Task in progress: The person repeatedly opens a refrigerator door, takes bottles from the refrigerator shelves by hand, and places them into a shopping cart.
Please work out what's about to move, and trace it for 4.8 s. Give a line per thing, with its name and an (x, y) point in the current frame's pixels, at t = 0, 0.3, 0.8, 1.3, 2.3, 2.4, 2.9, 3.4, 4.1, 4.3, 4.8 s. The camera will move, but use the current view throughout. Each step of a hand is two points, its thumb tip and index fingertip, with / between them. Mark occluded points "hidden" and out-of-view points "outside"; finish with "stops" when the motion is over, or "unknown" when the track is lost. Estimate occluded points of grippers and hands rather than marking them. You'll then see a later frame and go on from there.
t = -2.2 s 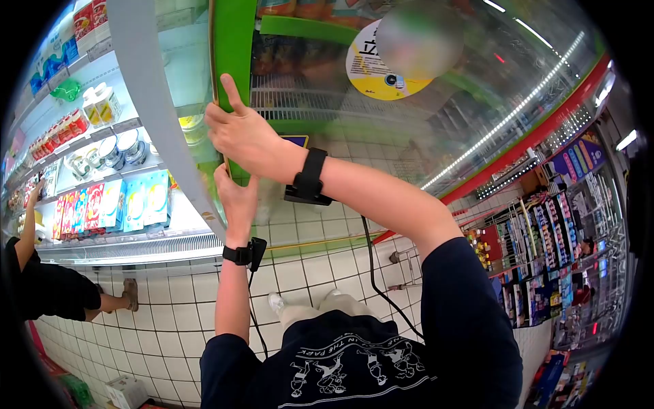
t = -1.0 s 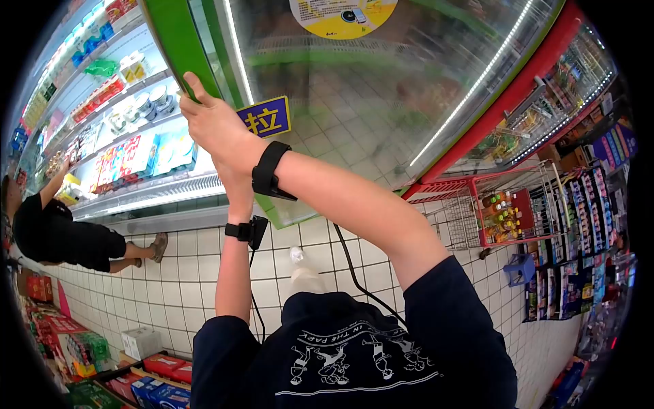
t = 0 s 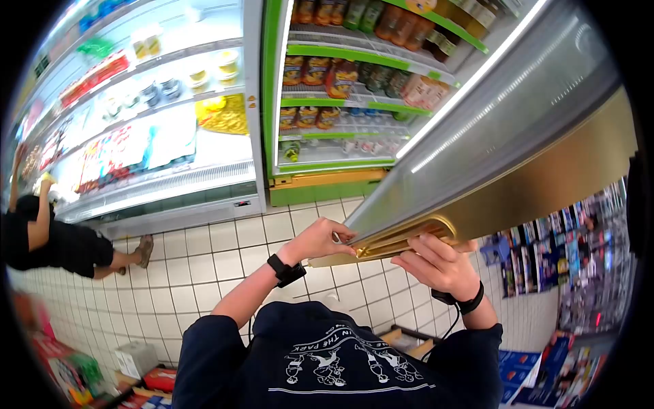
green-framed glass refrigerator door: (501, 143) (507, 195) (517, 221) (514, 232) (493, 161) stops
yellow-capped iced tea bottle: (342, 78) (342, 78) (342, 78) (342, 78) (342, 78) (342, 78) (340, 78) (348, 80) (393, 100) (395, 117) (371, 160)
left hand: (354, 253)/(355, 237) (377, 274)/(370, 258) (423, 306)/(419, 289) (451, 316)/(445, 302) (350, 84)/(335, 73) (349, 84)/(331, 68) (349, 89)/(337, 77) (347, 93)/(341, 73) (387, 122)/(381, 90) (389, 144)/(385, 108) (360, 184)/(356, 153)
right hand: (401, 263)/(407, 260) (426, 300)/(438, 299) (476, 319)/(484, 324) (496, 324)/(501, 326) (372, 86)/(375, 83) (352, 69)/(358, 64) (335, 70)/(340, 70) (346, 80)/(346, 76) (393, 90)/(394, 87) (400, 104)/(398, 103) (365, 170)/(388, 141)

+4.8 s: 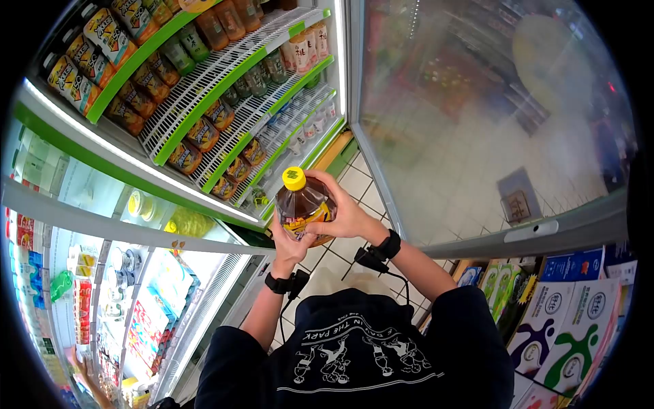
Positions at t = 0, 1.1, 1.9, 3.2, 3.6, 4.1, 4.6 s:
yellow-capped iced tea bottle: (305, 208) (365, 336) (471, 302) (493, 127) (481, 101) (452, 68) (439, 70)
left hand: (318, 231)/(291, 198) (362, 353)/(366, 318) (463, 326)/(470, 290) (499, 132)/(488, 116) (488, 105)/(476, 95) (457, 70)/(445, 62) (446, 74)/(434, 68)
right hand: (306, 231)/(302, 173) (355, 352)/(382, 327) (464, 318)/(489, 287) (495, 131)/(494, 114) (485, 102)/(480, 88) (456, 62)/(450, 61) (441, 63)/(442, 64)

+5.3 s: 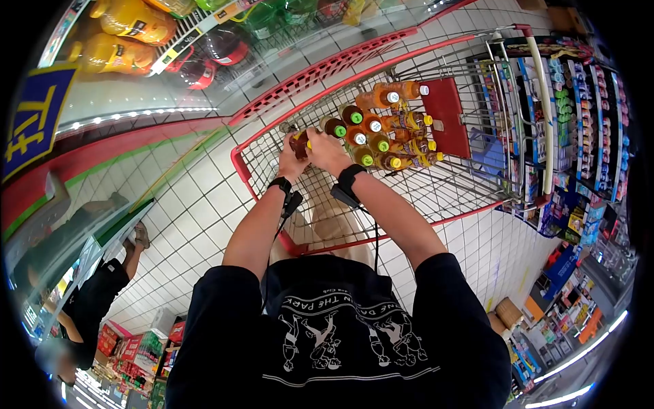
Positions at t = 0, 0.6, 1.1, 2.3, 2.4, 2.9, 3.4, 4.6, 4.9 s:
green-framed glass refrigerator door: (92, 230) (92, 230) (92, 230) (92, 230) (92, 230) (92, 230) (92, 230) (20, 225) (18, 220)
left hand: (312, 159)/(294, 133) (304, 146)/(294, 125) (303, 149)/(305, 146) (162, 316)/(179, 315) (166, 321)/(182, 318) (165, 339)/(173, 333) (119, 309)/(123, 306) (55, 286)/(54, 281) (54, 285)/(54, 280)
right hand: (307, 150)/(310, 135) (307, 143)/(312, 129) (317, 144)/(318, 142) (134, 299)/(149, 297) (136, 310)/(146, 307) (131, 305)/(135, 305) (98, 279)/(100, 276) (48, 299)/(43, 303) (47, 292)/(42, 294)

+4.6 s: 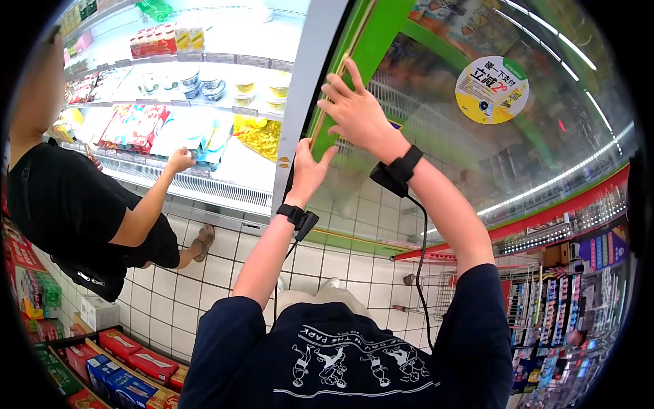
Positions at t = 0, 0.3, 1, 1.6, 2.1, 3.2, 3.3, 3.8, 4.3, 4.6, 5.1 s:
green-framed glass refrigerator door: (460, 138) (465, 138) (458, 135) (435, 157) (440, 181) (512, 313) (508, 320) (497, 346) (498, 352) (494, 358) (476, 342)
left hand: (335, 150)/(316, 141) (335, 148)/(315, 141) (330, 153)/(312, 144) (323, 226)/(307, 215) (320, 289)/(316, 281) (338, 365)/(343, 353) (343, 373)/(352, 360) (371, 401)/(377, 392) outside/(398, 407) outside (424, 379)/(420, 374)
right hand: (335, 126)/(323, 103) (339, 128)/(330, 108) (333, 127)/(329, 113) (327, 203)/(322, 191) (340, 294)/(334, 278) (340, 392)/(348, 396) (346, 398)/(353, 402) outside outside outside (425, 401)/(427, 408)

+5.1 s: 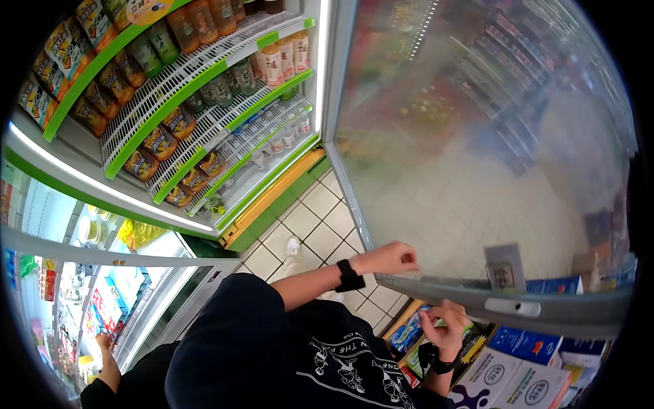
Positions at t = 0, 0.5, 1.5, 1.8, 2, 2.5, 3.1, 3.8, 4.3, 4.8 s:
yellow-capped iced tea bottle: (179, 122) (179, 122) (180, 122) (182, 125) (183, 129) (180, 134) (195, 121) (286, 135) (301, 201) (229, 286)
left hand: (416, 269)/(411, 266) (211, 126)/(210, 129) (181, 135)/(174, 138) (183, 136)/(177, 142) (186, 134)/(182, 140) (185, 112)/(183, 112) (174, 118)/(176, 112) (266, 108)/(278, 106) (280, 177)/(295, 171) (195, 281)/(204, 272)
right hand: (423, 308)/(431, 316) (239, 143)/(244, 138) (198, 132)/(202, 133) (197, 133)/(198, 133) (197, 133)/(197, 134) (204, 127)/(206, 128) (213, 127)/(211, 94) (302, 174)/(323, 121) (319, 233)/(340, 181) (263, 302)/(252, 254)

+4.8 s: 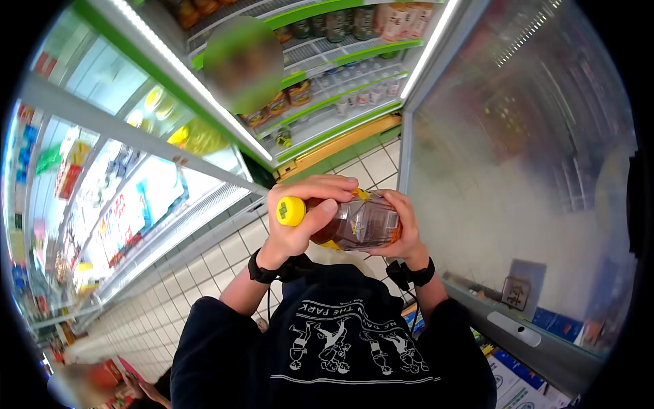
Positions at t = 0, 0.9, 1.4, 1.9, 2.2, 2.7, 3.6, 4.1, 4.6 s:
green-framed glass refrigerator door: (516, 174) (516, 174) (516, 174) (352, 112) (317, 80) (293, 41) (281, 24) stops
yellow-capped iced tea bottle: (347, 220) (218, 288) (258, 327) (347, 346) (385, 349) (415, 311) (461, 212) (522, 183) (538, 152)
left hand: (331, 205)/(344, 197) (192, 286)/(201, 281) (247, 336)/(253, 331) (309, 313)/(305, 261) (281, 255)/(262, 220) (247, 177)/(214, 160) (470, 213)/(475, 193) (530, 174)/(526, 172) (544, 156)/(544, 146)
right hand: (361, 246)/(384, 193) (254, 302)/(237, 261) (276, 331)/(275, 295) (340, 361)/(368, 335) (371, 362)/(409, 342) (403, 328)/(437, 302) (447, 234)/(469, 198) (512, 201)/(519, 174) (529, 165)/(537, 147)

